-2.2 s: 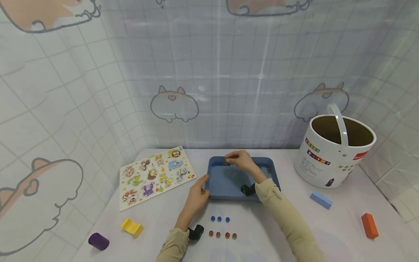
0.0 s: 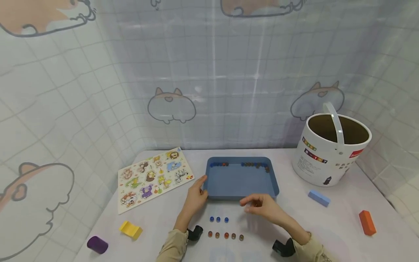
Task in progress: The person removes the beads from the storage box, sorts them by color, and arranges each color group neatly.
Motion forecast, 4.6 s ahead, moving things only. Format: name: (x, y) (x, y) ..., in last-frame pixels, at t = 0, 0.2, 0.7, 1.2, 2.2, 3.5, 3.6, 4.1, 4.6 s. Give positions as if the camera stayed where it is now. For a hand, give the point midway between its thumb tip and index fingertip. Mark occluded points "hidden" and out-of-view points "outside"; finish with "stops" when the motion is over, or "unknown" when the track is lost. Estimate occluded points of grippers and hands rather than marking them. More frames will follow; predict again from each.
red glass bead: (227, 164) (227, 164) (227, 164) (227, 164) (229, 158) (246, 218) (247, 227) (250, 237) (250, 239)
right hand: (237, 209) (238, 186) (228, 155) (220, 159) (223, 158) (241, 221) (241, 229) (241, 240) (244, 201)

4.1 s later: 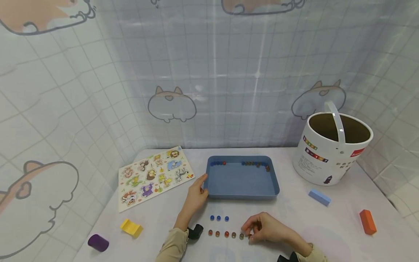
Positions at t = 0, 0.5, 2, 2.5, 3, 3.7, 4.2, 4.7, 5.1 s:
red glass bead: (225, 164) (225, 164) (223, 164) (227, 163) (228, 163) (240, 179) (248, 207) (255, 230) (260, 236)
right hand: (242, 239) (245, 200) (217, 163) (221, 165) (222, 164) (235, 178) (243, 207) (249, 233) (251, 243)

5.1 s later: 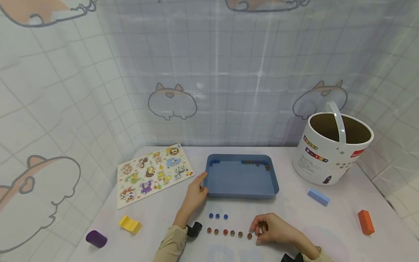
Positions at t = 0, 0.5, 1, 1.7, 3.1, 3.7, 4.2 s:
blue glass bead: (218, 162) (218, 162) (218, 162) (217, 165) (225, 170) (232, 218) (232, 218)
right hand: (250, 241) (254, 211) (237, 171) (210, 163) (219, 171) (227, 220) (227, 222)

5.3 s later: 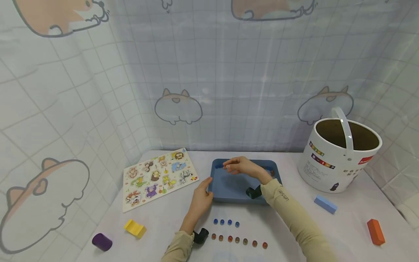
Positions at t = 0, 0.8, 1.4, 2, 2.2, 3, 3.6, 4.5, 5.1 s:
blue glass bead: hidden hidden (216, 171) (227, 169) (232, 170) (245, 212) (245, 225) stops
right hand: (220, 167) (212, 168) (208, 173) (220, 169) (227, 169) (240, 212) (239, 228) (232, 178) (220, 164)

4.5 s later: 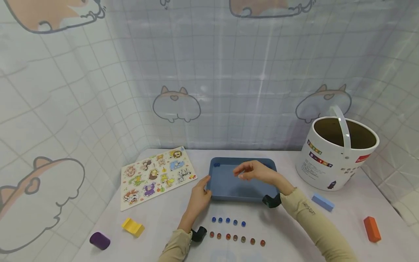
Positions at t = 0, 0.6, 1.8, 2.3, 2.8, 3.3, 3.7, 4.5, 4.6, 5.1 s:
blue glass bead: (219, 165) (219, 165) (215, 169) (219, 166) (241, 163) (252, 189) (254, 215) (252, 224) stops
right hand: (231, 176) (218, 163) (207, 169) (213, 165) (236, 163) (247, 191) (251, 217) (248, 229) (248, 229) (251, 204)

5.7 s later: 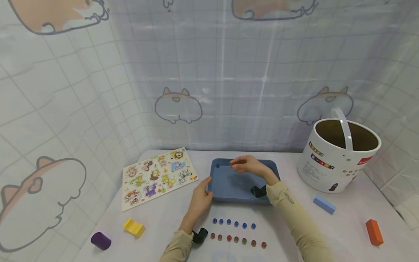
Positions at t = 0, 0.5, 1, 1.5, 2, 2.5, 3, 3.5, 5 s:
blue glass bead: (218, 166) (218, 166) (218, 168) (216, 170) (229, 163) (249, 190) (263, 223) (262, 229) (262, 230)
right hand: (227, 166) (217, 167) (212, 168) (209, 169) (224, 163) (245, 192) (259, 226) (258, 234) (246, 165)

